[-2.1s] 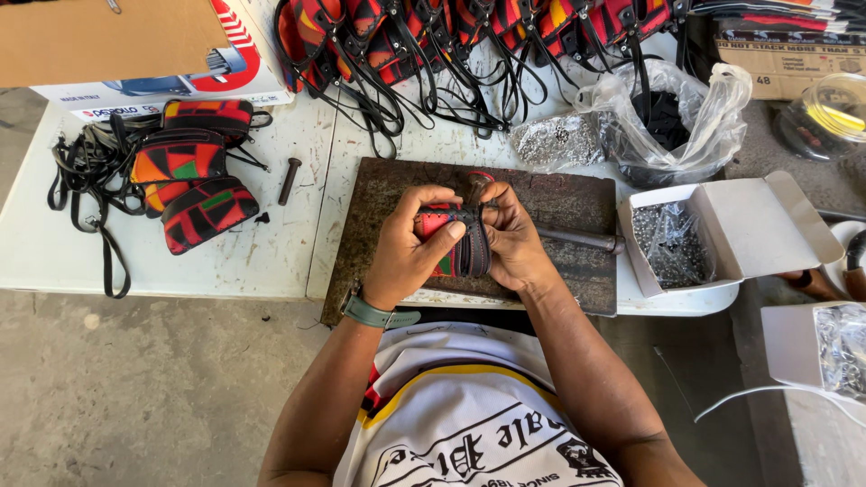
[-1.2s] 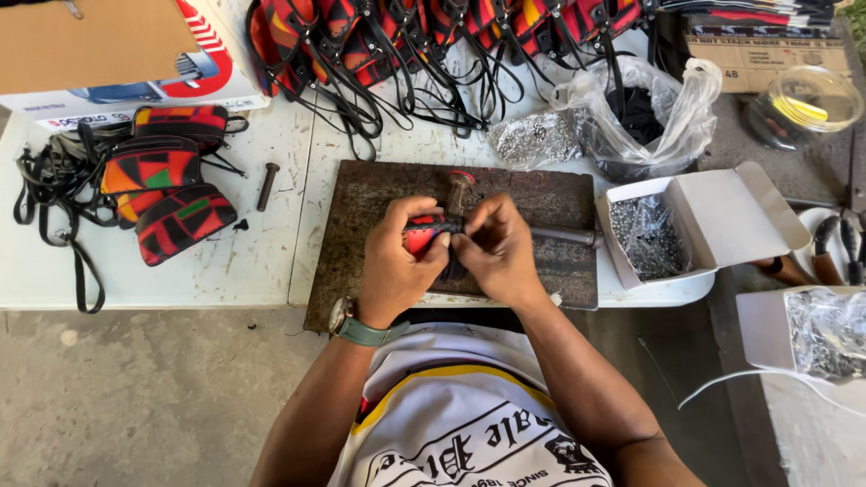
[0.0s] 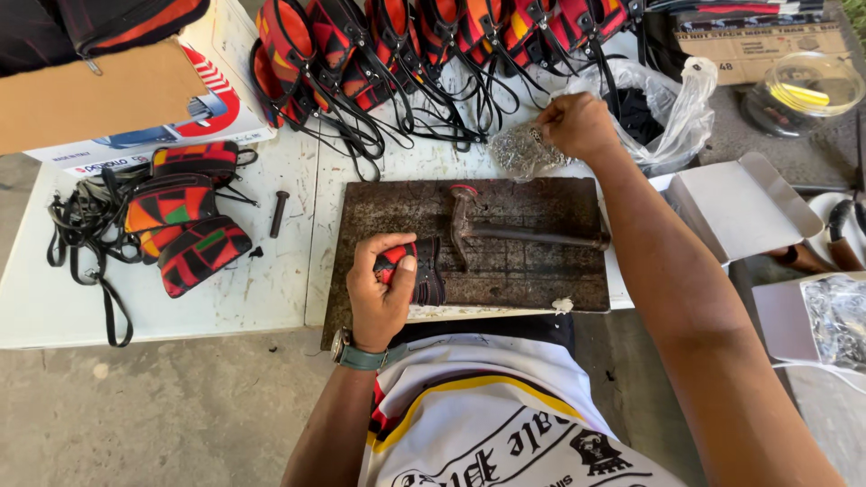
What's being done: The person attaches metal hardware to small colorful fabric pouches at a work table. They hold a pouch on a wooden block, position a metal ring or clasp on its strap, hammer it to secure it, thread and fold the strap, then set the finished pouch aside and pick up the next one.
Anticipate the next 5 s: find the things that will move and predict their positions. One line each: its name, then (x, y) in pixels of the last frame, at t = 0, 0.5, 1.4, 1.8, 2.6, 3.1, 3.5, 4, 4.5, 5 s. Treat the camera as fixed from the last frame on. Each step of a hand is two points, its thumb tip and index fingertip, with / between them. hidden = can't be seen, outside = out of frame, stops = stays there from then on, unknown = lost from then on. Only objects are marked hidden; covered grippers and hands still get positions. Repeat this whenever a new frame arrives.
red patterned fabric zip pouch: (411, 269) (408, 246) (442, 251) (441, 237) (395, 243) (399, 242) (384, 251) stops
left hand: (409, 257)/(402, 238) (409, 239)/(398, 219) (444, 241)/(429, 217) (448, 228)/(423, 200) (377, 205)/(375, 200) (384, 211)/(372, 204) (285, 256)/(273, 252) (210, 230)/(184, 227) (266, 205)/(253, 201) (245, 188)/(246, 186)
right hand: (539, 129)/(538, 122) (496, 193)/(496, 188) (475, 240)/(485, 213) (463, 233)/(479, 215) (520, 207)/(519, 193) (476, 255)/(476, 246) (475, 269)/(476, 260) stops

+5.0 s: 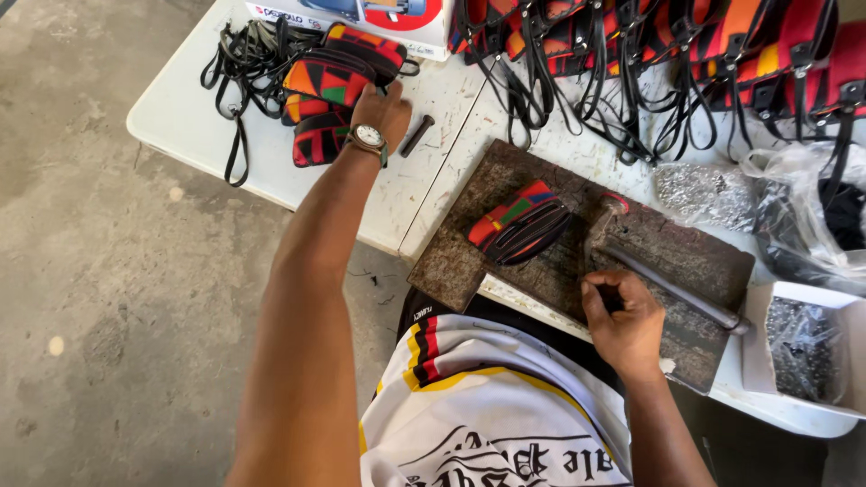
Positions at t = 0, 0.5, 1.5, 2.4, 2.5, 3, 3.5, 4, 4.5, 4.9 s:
black wrist strap with metal ring: hidden (490, 164) (597, 295) (600, 289) (602, 291) (587, 310) (614, 269) (589, 342) (580, 354) (593, 373)
small black leather tab: hidden hidden hidden (653, 271) (643, 270) (632, 277) (624, 284) (642, 286) (639, 309) (628, 317)
left hand: (401, 103)/(403, 101) (484, 134)/(483, 125) (601, 244)/(606, 227) (615, 259)/(615, 246) (618, 260)/(617, 248) (600, 258)/(605, 254) (613, 278)/(612, 255) (613, 295)/(625, 264) (612, 309)/(627, 293) (605, 318)/(621, 303)
right hand: (587, 286)/(594, 281) (687, 295)/(687, 287) (841, 233)/(839, 229) (664, 262)/(674, 247) (653, 269)/(655, 258) (645, 277)/(650, 260) (631, 302)/(640, 290) (647, 303)/(663, 295) (643, 322)/(651, 312) (631, 333)/(641, 326)

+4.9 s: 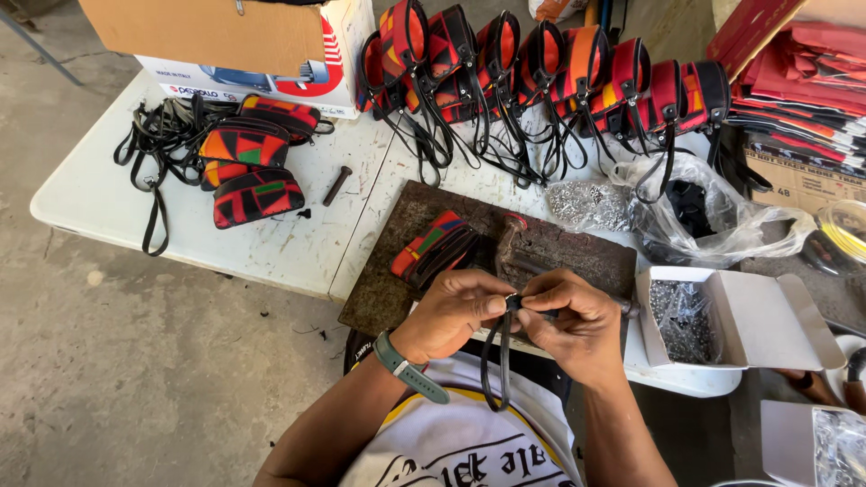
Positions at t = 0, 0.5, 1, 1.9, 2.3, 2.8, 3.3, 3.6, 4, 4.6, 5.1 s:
red patterned fabric zip pouch: (434, 249) (434, 249) (434, 249) (434, 249) (434, 249) (434, 249) (434, 249) (434, 249) (434, 249) (413, 232) (462, 249)
black wrist strap with metal ring: (497, 357) (482, 366) (504, 359) (523, 360) (477, 371) (504, 346) (505, 334) (536, 352) (511, 358) (505, 350) (474, 342)
small black leather tab: (516, 302) (516, 331) (538, 313) (526, 356) (532, 328) (532, 292) (520, 291) (505, 345) (550, 311) (522, 295) (492, 268)
left hand: (498, 306)/(510, 291) (503, 339)/(512, 316) (517, 316)/(529, 300) (514, 366)/(518, 345) (523, 336)/(528, 315) (517, 303)/(519, 279) (514, 306)/(517, 285) (519, 347)/(516, 320) (512, 311)/(490, 250) (457, 279)/(434, 237) (444, 257)/(435, 227)
right hand: (521, 315)/(526, 307) (522, 340)/(536, 337) (546, 323)/(555, 316) (529, 357)/(544, 356) (538, 339)/(548, 332) (539, 311)/(553, 302) (526, 308)/(540, 284) (524, 358)/(518, 333) (547, 318)/(541, 309) (523, 303)/(519, 294) (495, 281)/(498, 270)

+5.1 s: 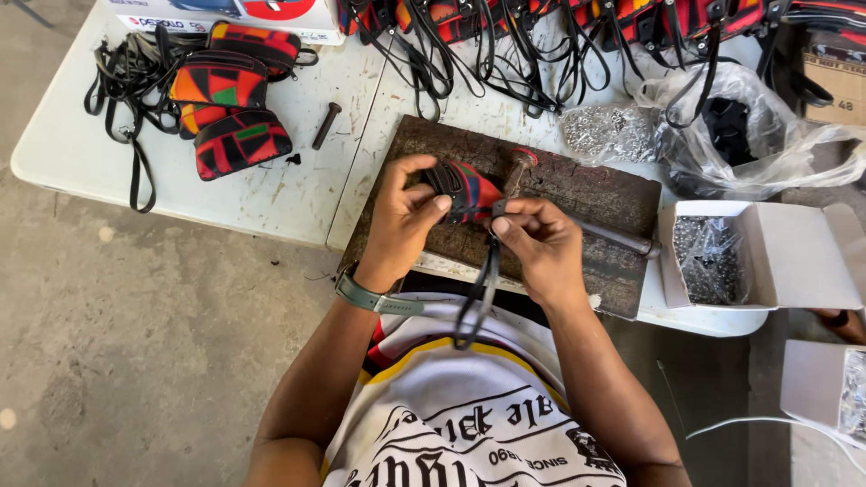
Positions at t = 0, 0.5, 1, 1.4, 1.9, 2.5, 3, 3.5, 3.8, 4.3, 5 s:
red patterned fabric zip pouch: (461, 191) (471, 183) (473, 188) (475, 184) (491, 171) (492, 182) (500, 166) (465, 159) (492, 156) (495, 161) (497, 169)
black wrist strap with metal ring: (479, 291) (483, 282) (499, 309) (450, 285) (467, 265) (465, 278) (474, 261) (452, 258) (482, 264) (530, 276) (511, 279)
small black leather tab: (498, 210) (505, 191) (492, 219) (469, 216) (486, 197) (481, 203) (491, 190) (463, 183) (491, 191) (500, 191) (500, 195)
left hand: (444, 201)/(432, 166) (466, 210)/(471, 213) (481, 223)/(478, 228) (468, 204)/(474, 183) (480, 179)/(486, 171) (478, 179)/(488, 168) (487, 167)/(496, 159) (458, 165)/(465, 151) (483, 172)/(486, 165) (487, 177)/(488, 172) (487, 181)/(498, 165)
right hand: (501, 224)/(504, 212) (509, 202)/(512, 193) (495, 222)/(511, 224) (579, 234)/(584, 225) (694, 256)/(705, 257) (700, 258)/(710, 255) (662, 335)/(681, 327) (498, 284)/(489, 270) (487, 233)/(481, 233) (511, 221)/(507, 217) (520, 228)/(519, 218)

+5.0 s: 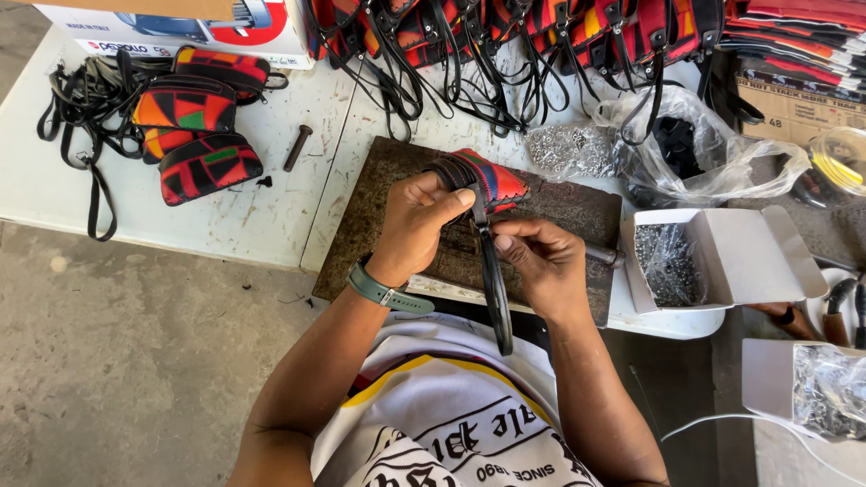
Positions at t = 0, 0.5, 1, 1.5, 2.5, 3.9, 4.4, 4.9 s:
red patterned fabric zip pouch: (478, 184) (475, 180) (462, 167) (463, 168) (482, 227) (455, 233) (440, 230) (444, 241)
black wrist strap with metal ring: (495, 291) (463, 284) (493, 277) (501, 284) (493, 325) (505, 132) (489, 153) (446, 132)
small black leather tab: (480, 210) (473, 226) hidden hidden (478, 213) (466, 222) (446, 224) (426, 213)
left hand: (467, 196)/(477, 180) (471, 210)/(475, 204) (489, 224)/(489, 212) (493, 239)/(501, 216) (450, 227)/(462, 213) (461, 237)/(453, 235) (436, 234)/(428, 235) (425, 223)/(424, 226)
right hand: (500, 241)/(498, 231) (502, 242)/(515, 220) (501, 230)/(540, 208) (508, 236)/(543, 216) (494, 265)/(508, 250) (478, 253)/(479, 231) (680, 266)/(682, 259) (658, 270)/(663, 265)

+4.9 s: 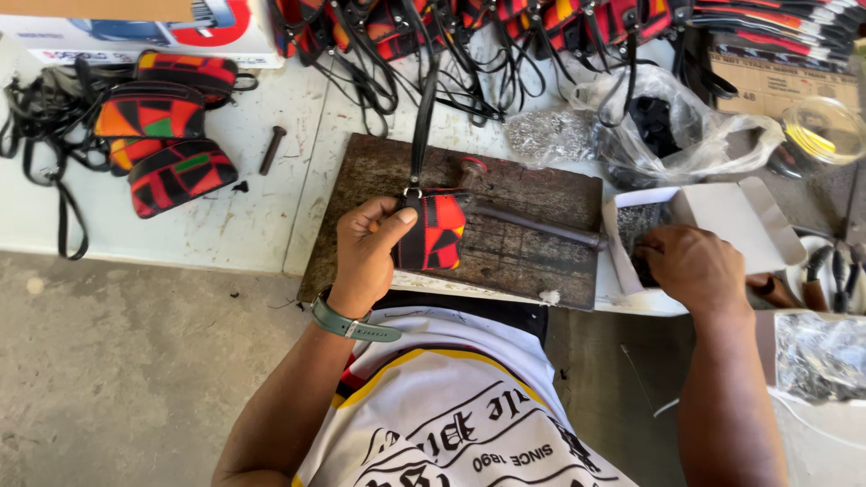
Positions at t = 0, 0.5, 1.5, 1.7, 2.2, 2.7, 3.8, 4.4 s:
red patterned fabric zip pouch: (429, 233) (462, 240) (445, 230) (451, 229) (485, 223) (485, 213) (486, 232) (478, 231)
black wrist strap with metal ring: (424, 122) (456, 110) (390, 136) (394, 131) (432, 134) (414, 137) (421, 152) (432, 152)
small black leather tab: (409, 206) (428, 199) (424, 207) (428, 206) (477, 214) (495, 216) (502, 230) (509, 242)
left hand: (409, 215)/(408, 219) (418, 211)/(429, 208) (426, 219)/(424, 221) (429, 219)/(427, 220) (474, 228)/(470, 230) (482, 241)/(479, 229) (490, 255)/(485, 244) (491, 265)/(489, 252)
right hand: (644, 248)/(649, 243) (650, 245)/(649, 238) (663, 258)/(668, 247) (661, 246)/(671, 238) (484, 253)/(498, 239) (487, 246)/(502, 233) (499, 256)/(516, 248) (501, 264)/(528, 234)

